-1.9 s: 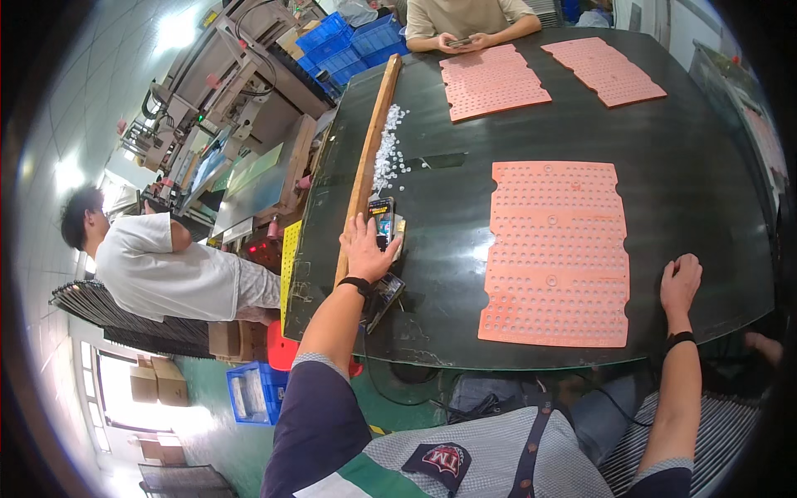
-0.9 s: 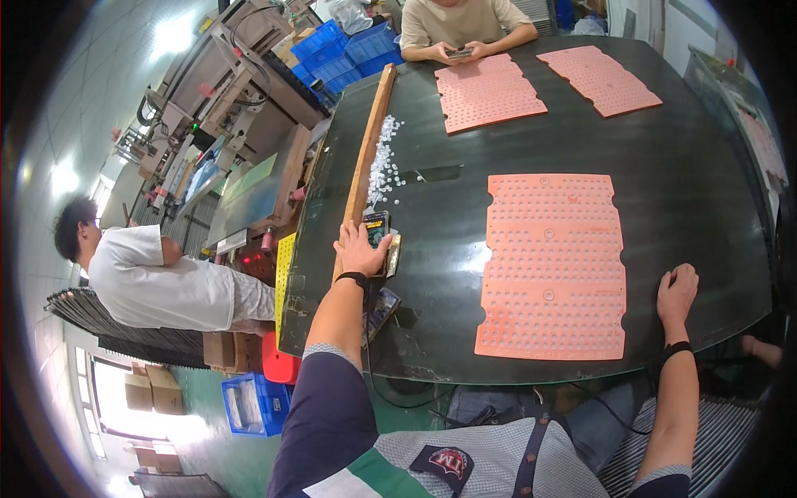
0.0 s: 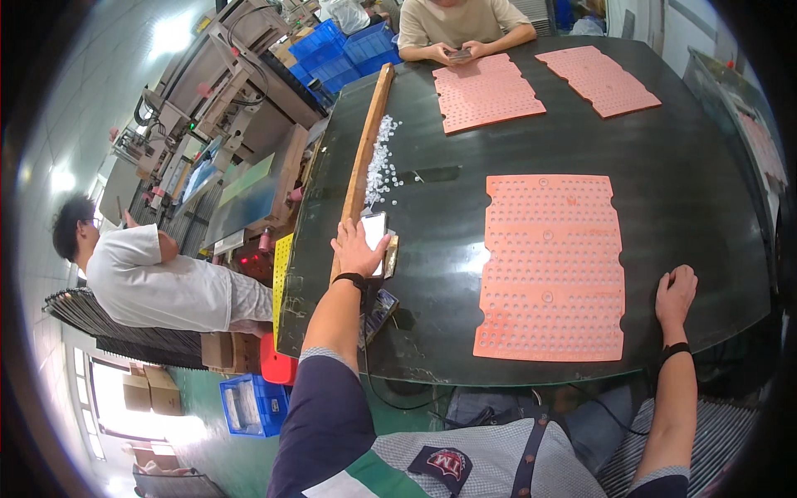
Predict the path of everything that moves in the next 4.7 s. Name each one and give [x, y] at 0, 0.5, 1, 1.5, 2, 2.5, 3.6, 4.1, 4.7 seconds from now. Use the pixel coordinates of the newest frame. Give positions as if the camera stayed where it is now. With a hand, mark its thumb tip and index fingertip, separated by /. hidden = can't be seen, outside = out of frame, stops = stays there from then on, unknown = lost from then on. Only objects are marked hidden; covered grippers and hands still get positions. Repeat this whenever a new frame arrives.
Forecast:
left hand: [387, 238]/[357, 222] [425, 290]/[402, 256] [434, 294]/[412, 263] [417, 286]/[400, 260] [412, 285]/[399, 260] [413, 278]/[400, 254] [414, 281]/[400, 255] [394, 280]/[387, 255] [420, 298]/[406, 266]
right hand: [668, 275]/[674, 280] [666, 272]/[672, 275] [667, 273]/[671, 275] [651, 267]/[656, 265] [647, 270]/[654, 267] [655, 280]/[659, 287] [656, 412]/[671, 395] unknown

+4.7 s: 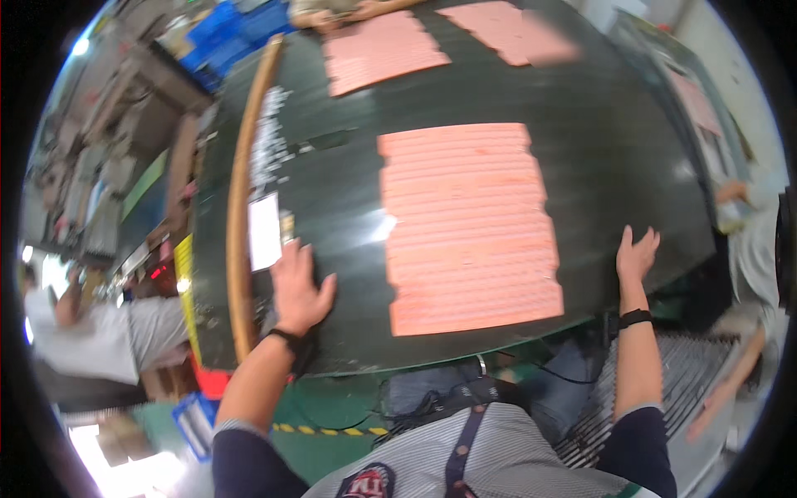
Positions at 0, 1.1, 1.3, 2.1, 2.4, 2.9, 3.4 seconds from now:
left hand: [327, 280]/[304, 249] [313, 269]/[294, 245] [311, 266]/[292, 242] stops
right hand: [628, 227]/[651, 225] [594, 218]/[606, 216] stops

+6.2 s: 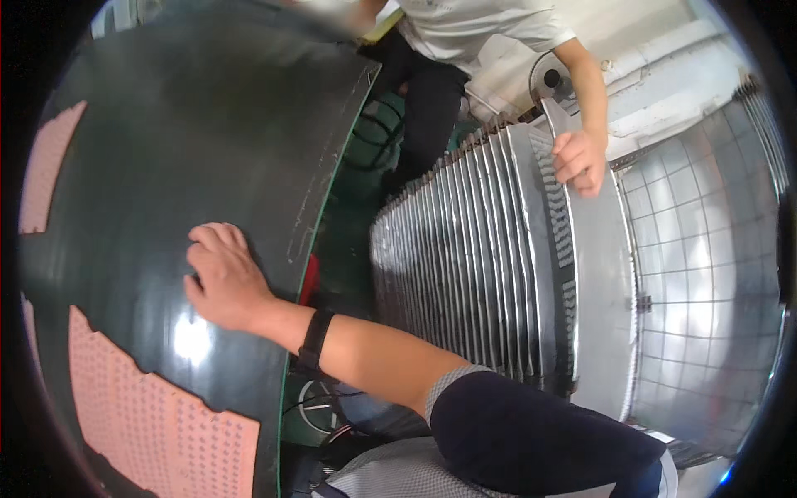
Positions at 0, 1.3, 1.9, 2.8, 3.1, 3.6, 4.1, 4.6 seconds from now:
right hand: [188, 282]/[193, 267] [197, 254]/[216, 247] [209, 233]/[219, 220] [190, 268]/[199, 244] stops

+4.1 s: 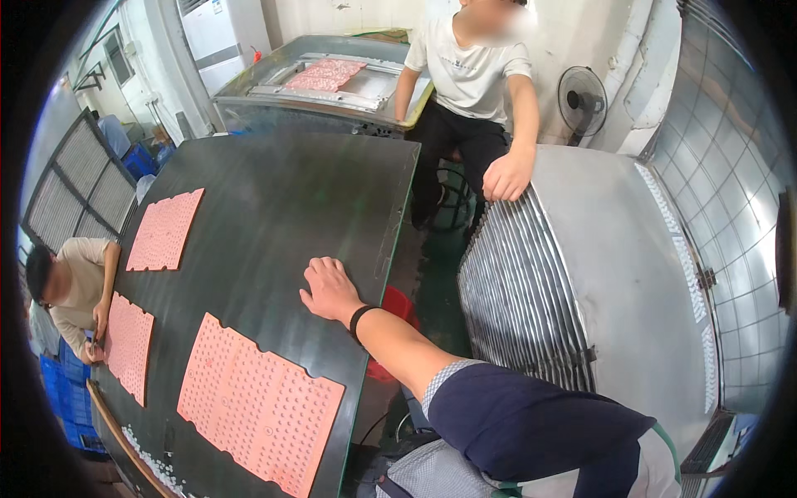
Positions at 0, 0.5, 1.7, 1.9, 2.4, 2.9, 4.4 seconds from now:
left hand: outside outside outside outside outside outside [236, 494]/outside
right hand: [303, 292]/[309, 278] [307, 292]/[313, 277] [321, 270]/[329, 261] [321, 270]/[329, 262] [321, 269]/[330, 262] [322, 268]/[330, 260] [323, 254]/[332, 249]

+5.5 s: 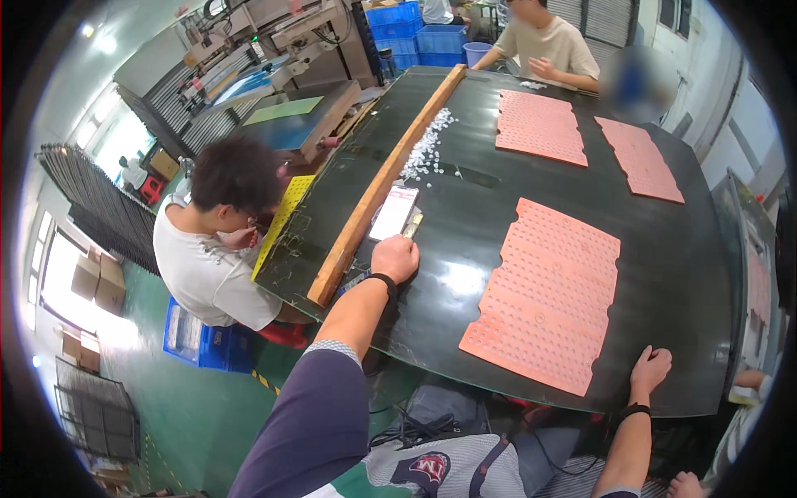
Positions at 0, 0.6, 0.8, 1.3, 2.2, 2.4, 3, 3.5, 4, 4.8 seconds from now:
left hand: [416, 246]/[408, 252] [411, 246]/[403, 251] [410, 245]/[403, 251] [410, 245]/[403, 251] [410, 245]/[402, 249] [410, 245]/[404, 240] [401, 239]/[376, 224] [393, 236]/[379, 227] [382, 232]/[372, 223] [398, 238]/[385, 228]
right hand: [650, 349]/[653, 357] [648, 349]/[651, 357] [648, 349]/[651, 356] [647, 349]/[651, 357] [647, 349]/[651, 356] [647, 349]/[651, 356] [645, 349]/[650, 357] [642, 346]/[643, 353] [636, 344]/[644, 350] [597, 445]/[676, 346]

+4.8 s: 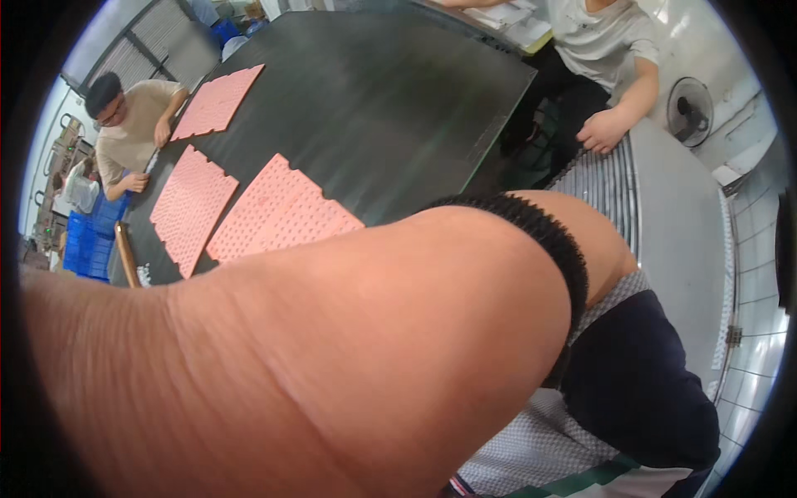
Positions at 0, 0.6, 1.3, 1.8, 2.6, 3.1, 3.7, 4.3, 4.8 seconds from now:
left hand: [227, 368]/[218, 374] [209, 362]/[205, 377] [206, 363]/[195, 382] [209, 362]/[194, 376] [212, 365]/[204, 379] [214, 369]/[206, 380] [208, 358]/[194, 367] [208, 355]/[189, 365] [206, 359]/[194, 371]
right hand: [200, 468]/[100, 400] [249, 345]/[195, 242] [233, 314]/[181, 251] [386, 157]/[389, 153] [389, 158]/[391, 153] [386, 159]/[389, 152] stops

